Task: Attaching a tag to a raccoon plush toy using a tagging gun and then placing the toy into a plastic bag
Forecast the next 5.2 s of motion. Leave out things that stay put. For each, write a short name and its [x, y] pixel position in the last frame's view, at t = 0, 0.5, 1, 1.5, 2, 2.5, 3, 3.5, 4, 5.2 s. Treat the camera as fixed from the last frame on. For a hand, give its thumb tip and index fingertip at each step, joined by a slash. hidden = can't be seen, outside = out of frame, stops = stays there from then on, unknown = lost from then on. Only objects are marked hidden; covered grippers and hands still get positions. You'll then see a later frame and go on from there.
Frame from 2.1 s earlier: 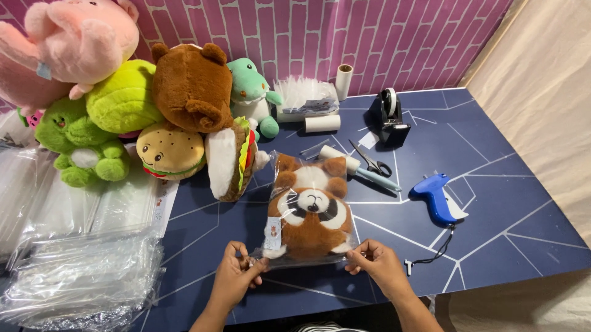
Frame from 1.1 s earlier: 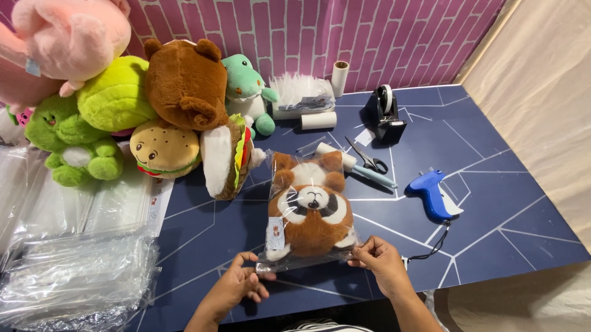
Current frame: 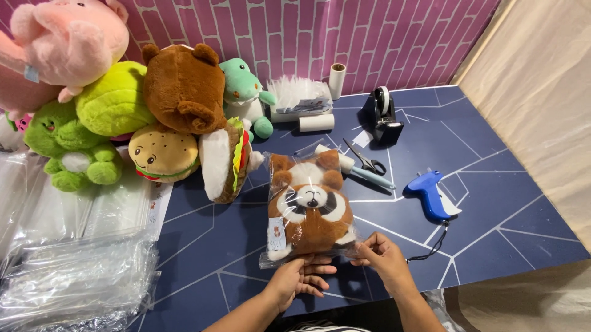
left hand: [310, 253]/[329, 262] [309, 254]/[329, 259] [307, 254]/[329, 259] [309, 252]/[328, 258] [310, 284]/[312, 293] [263, 271]/[272, 268] [259, 265]/[262, 261] [265, 265]/[262, 264] [267, 259]/[269, 265] [273, 257]/[270, 261]
right hand: [356, 242]/[363, 251] [387, 237]/[380, 228] [343, 248]/[332, 250] [351, 262]/[351, 244] [354, 254]/[353, 250] [354, 258]/[353, 252] [355, 254]/[351, 250] [357, 248]/[357, 247] [364, 244]/[372, 237] [326, 254]/[345, 246]

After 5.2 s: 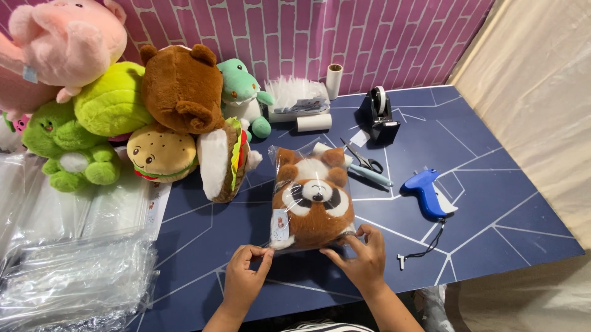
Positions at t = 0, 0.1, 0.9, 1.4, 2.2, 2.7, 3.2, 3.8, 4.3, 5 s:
small piece of clear tape: hidden hidden hidden hidden hidden [391, 124] [396, 138] [369, 249] [322, 246] hidden
left hand: [272, 253]/[268, 257] [271, 255]/[263, 257] [319, 254]/[306, 220] [313, 244]/[302, 218] [317, 243]/[305, 218] [315, 243]/[305, 216] [315, 242]/[304, 217] [312, 240]/[304, 217] stops
right hand: [323, 250]/[343, 243] [323, 247]/[343, 243] [326, 245]/[346, 241] [375, 239]/[367, 241] [388, 106]/[397, 107] [399, 118]/[408, 110] [393, 138]/[397, 136] [370, 252]/[365, 247] [325, 250]/[319, 245] [321, 247]/[322, 245]

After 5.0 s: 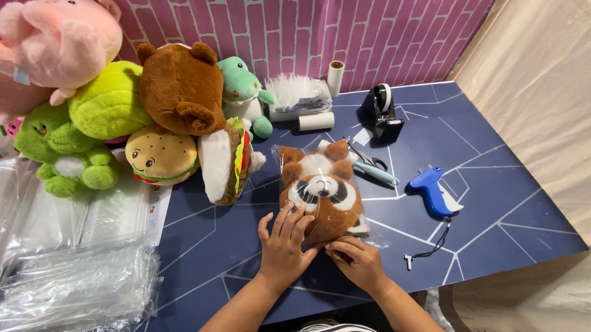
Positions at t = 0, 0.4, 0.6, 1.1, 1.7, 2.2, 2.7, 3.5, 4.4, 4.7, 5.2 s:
left hand: [315, 244]/[310, 219] [316, 243]/[311, 219] [315, 243]/[310, 218] [321, 242]/[313, 219] [324, 243]/[314, 220] [294, 266]/[287, 242] [289, 260]/[287, 258] [278, 257]/[278, 255] [281, 263]/[282, 260] [279, 261]/[276, 260] [283, 263]/[277, 264]
right hand: [328, 250]/[329, 248] [334, 245]/[334, 248] [330, 247]/[332, 250] [331, 240]/[345, 227] [353, 273]/[358, 283] [375, 253]/[382, 241] [377, 251]/[377, 239] [375, 247]/[378, 243] [379, 252]/[379, 244] [378, 251]/[383, 230] [379, 248]/[378, 246]

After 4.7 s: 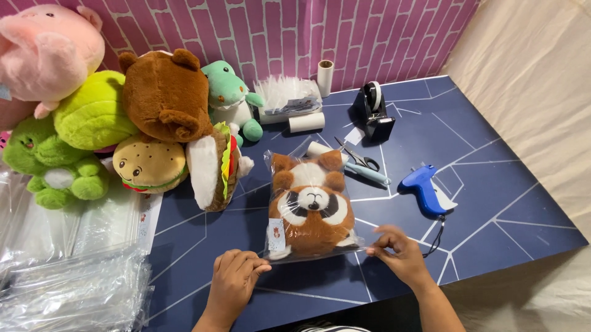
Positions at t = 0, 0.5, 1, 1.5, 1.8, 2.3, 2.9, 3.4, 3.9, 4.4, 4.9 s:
raccoon plush toy in clear plastic bag: [310, 206] [311, 207] [313, 206] [315, 212] [315, 212] [321, 213] [338, 201] [348, 172] [399, 19] [366, 56] [383, 53]
left hand: [268, 267]/[265, 266] [271, 270]/[266, 270] [269, 268]/[265, 247] [303, 300]/[298, 282] [277, 211]/[278, 195] [287, 197]/[267, 167] [289, 219]/[314, 207] [312, 221]/[322, 197] [307, 208]/[293, 166] [302, 199]/[300, 168] [305, 199]/[303, 170]
right hand: [370, 253]/[374, 232] [370, 250]/[370, 249] [370, 250]/[373, 247] [386, 244]/[390, 248] [358, 257]/[349, 249] [357, 240]/[364, 216] [450, 179]/[448, 126] [375, 185]/[386, 161] [395, 48]/[424, 14] [387, 52]/[409, 29] [400, 59]/[414, 72]

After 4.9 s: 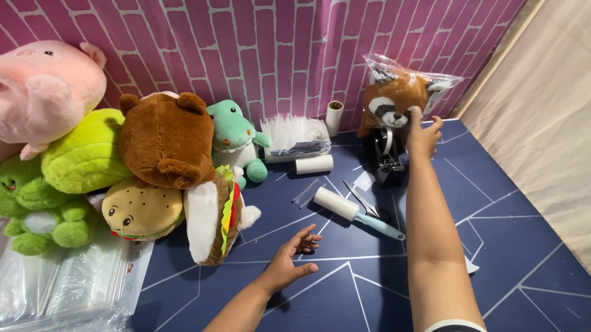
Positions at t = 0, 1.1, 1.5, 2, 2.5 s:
raccoon plush toy in clear plastic bag: [399, 100] [388, 109] [393, 111] [381, 114] [379, 107]
black tape dispenser: [387, 158] [383, 178] [378, 176] stops
left hand: [318, 266]/[314, 226] [321, 266]/[320, 229] [322, 271]/[320, 232] stops
right hand: [418, 108]/[431, 120] [413, 112]/[433, 97] [439, 98]/[437, 101] [401, 97]/[426, 98] [364, 120]/[414, 91]

